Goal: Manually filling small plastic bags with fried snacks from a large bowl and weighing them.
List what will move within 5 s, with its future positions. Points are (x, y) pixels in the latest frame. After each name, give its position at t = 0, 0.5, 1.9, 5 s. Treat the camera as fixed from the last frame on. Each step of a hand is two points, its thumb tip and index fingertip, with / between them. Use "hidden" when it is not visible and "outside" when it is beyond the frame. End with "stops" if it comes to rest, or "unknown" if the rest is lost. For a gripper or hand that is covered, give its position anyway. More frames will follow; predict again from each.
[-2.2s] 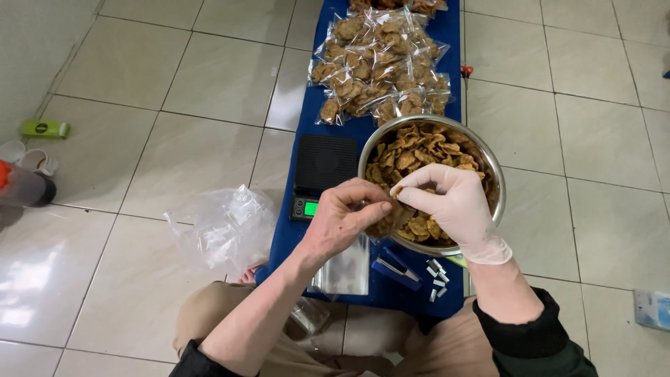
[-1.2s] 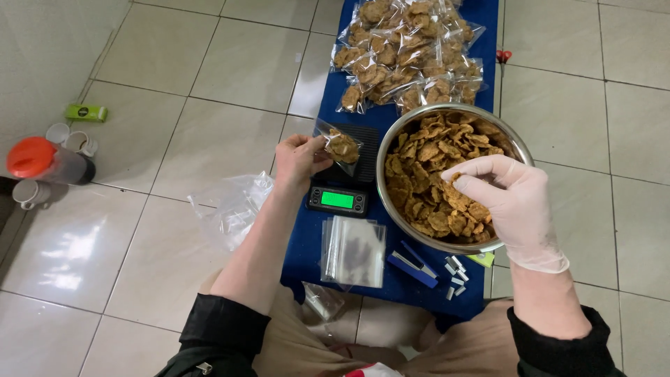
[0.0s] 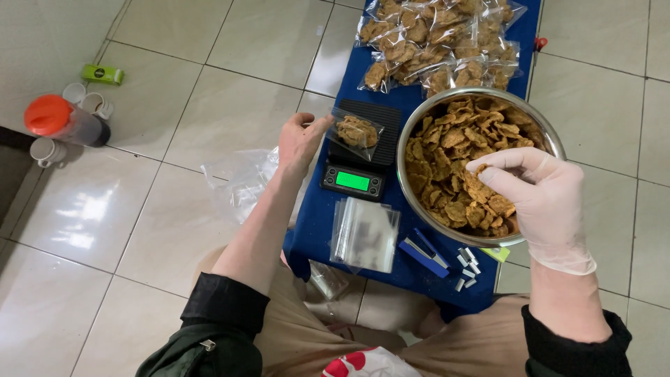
small clear bag of fried snacks: (356, 132) (356, 132) (430, 181) (475, 175)
left hand: (331, 116)/(313, 118) (331, 123)/(321, 123) (411, 176)/(418, 179) (257, 113)/(267, 123)
right hand: (478, 168)/(479, 164) (479, 169)/(480, 165) (443, 181)/(444, 148) (501, 155)/(489, 151)

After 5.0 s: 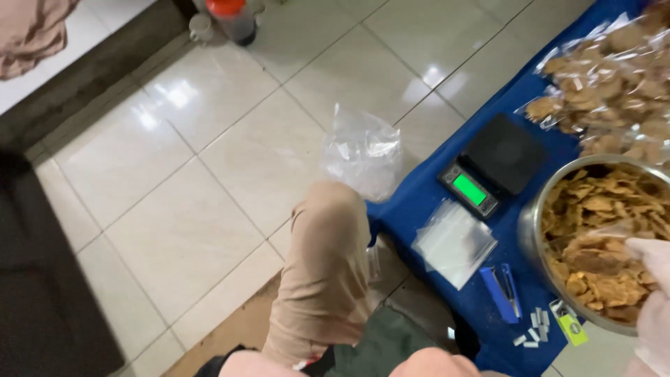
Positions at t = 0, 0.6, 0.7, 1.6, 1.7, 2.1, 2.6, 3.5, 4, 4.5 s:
small clear bag of fried snacks: (599, 254) (612, 263) (613, 260) (625, 276) (623, 274) (612, 277) (607, 268) (581, 252) (568, 254) (573, 260)
left hand: (451, 89)/(450, 102) (325, 128)/(328, 135) (304, 137)/(307, 143) unknown
right hand: (655, 250)/(636, 239) (663, 267)/(649, 246) (668, 275)/(651, 247) (663, 274)/outside (662, 274)/(668, 272) (653, 269)/(655, 265) (630, 262)/(638, 271) (608, 246)/(615, 251) (595, 240)/(603, 236) (600, 249)/(613, 242)

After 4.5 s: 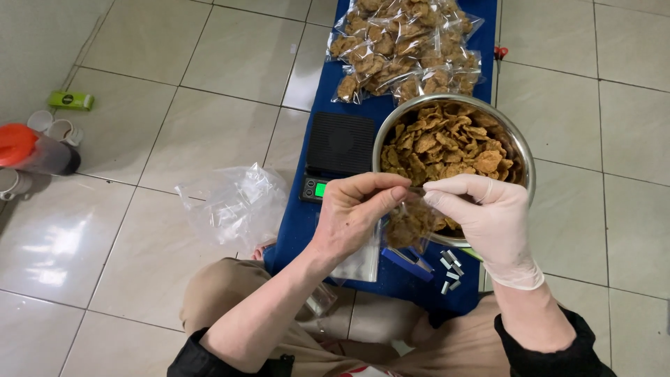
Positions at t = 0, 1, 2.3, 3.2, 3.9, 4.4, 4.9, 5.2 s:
left hand: (410, 189)/(415, 181) (404, 192)/(413, 191) (400, 191)/(409, 183) (385, 193)/(404, 194) (405, 204)/(408, 199) stops
right hand: (428, 195)/(430, 185) (437, 201)/(439, 195) (435, 193)/(438, 188) (433, 199)/(438, 199) (438, 194)/(442, 183) (426, 196)/(427, 188) stops

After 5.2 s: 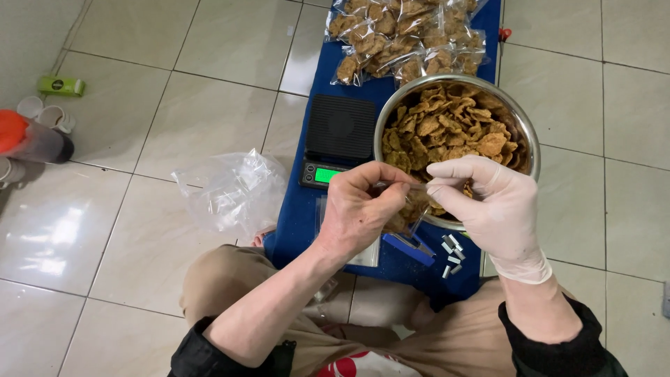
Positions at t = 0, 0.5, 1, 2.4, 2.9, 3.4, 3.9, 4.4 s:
small clear bag of fried snacks: (409, 209) (372, 210) (366, 233) hidden hidden hidden hidden hidden
blue stapler: (409, 246) (409, 246) (400, 238) (432, 229) (451, 203) (455, 202) (449, 203) (447, 204)
left hand: (404, 188)/(412, 184) (373, 184)/(381, 183) (368, 214)/(382, 209) (398, 213)/(392, 218) (412, 187)/(419, 189) (415, 187)/(423, 189) (416, 189)/(418, 192) (418, 189)/(430, 190)
right hand: (431, 187)/(431, 170) (424, 250)/(413, 246) (400, 252)/(418, 231) (424, 233)/(418, 218) (450, 207)/(431, 186) (452, 208)/(436, 188) (452, 206)/(434, 189) (448, 206)/(437, 194)

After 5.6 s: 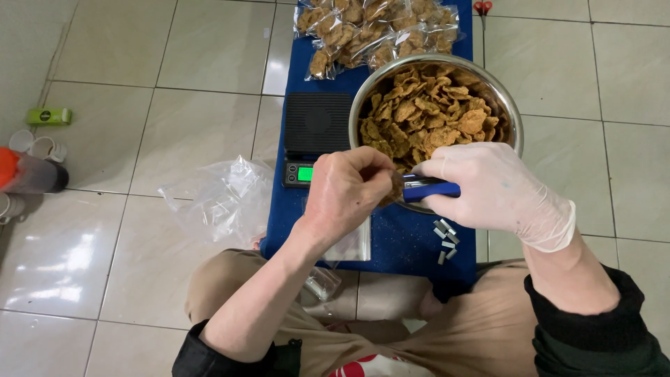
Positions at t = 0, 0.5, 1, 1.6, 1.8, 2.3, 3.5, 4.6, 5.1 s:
small clear bag of fried snacks: (393, 188) hidden hidden (395, 193) (393, 192) (364, 173) (364, 166) (446, 128) outside
blue stapler: (429, 188) (429, 189) (429, 190) (428, 193) (430, 192) (427, 231) (382, 231) (396, 235) (396, 235)
left hand: (382, 174)/(395, 177) (391, 177)/(399, 180) (392, 181)/(401, 181) (407, 204)/(412, 175) (409, 211)/(416, 176) (371, 175)/(369, 137) (362, 168)/(354, 139) (339, 151)/(341, 130) (319, 145)/(322, 125)
right hand: (428, 194)/(423, 179) (427, 190)/(422, 179) (425, 195)/(425, 183) (428, 196)/(434, 188) (426, 197)/(430, 188) (417, 247)/(400, 214) (375, 245)/(384, 248) (478, 146)/(472, 129) outside

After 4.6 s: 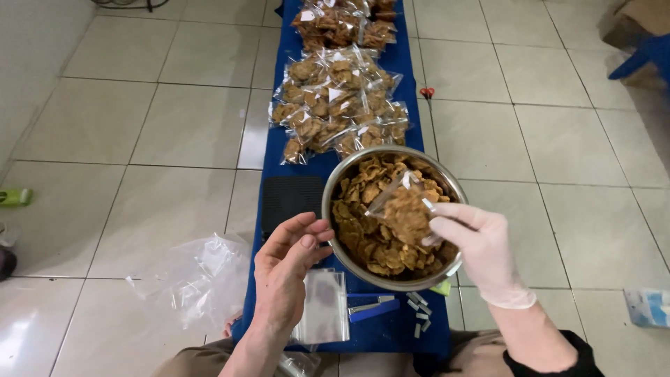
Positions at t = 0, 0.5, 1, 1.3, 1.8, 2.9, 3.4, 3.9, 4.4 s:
small clear bag of fried snacks: (404, 210) (410, 88) (387, 89) stops
empty small clear plastic bag: hidden hidden hidden hidden (315, 296) (315, 296) (318, 274) (351, 247) (355, 249)
left hand: (313, 237)/(314, 216) (294, 233)/(296, 213) (299, 230)/(302, 212) (309, 247)/(314, 243) (328, 326)/(323, 306) (308, 300)/(311, 296) (305, 267)/(318, 262) (327, 261)/(332, 245) (333, 251)/(335, 251)
right hand: (433, 225)/(426, 210) (426, 94)/(421, 89) (417, 99)/(397, 89) (409, 102)/(404, 89) (424, 248)/(415, 229) (404, 254)/(398, 239) (368, 276)/(360, 241) (380, 244)/(376, 237) (386, 248)/(382, 238)

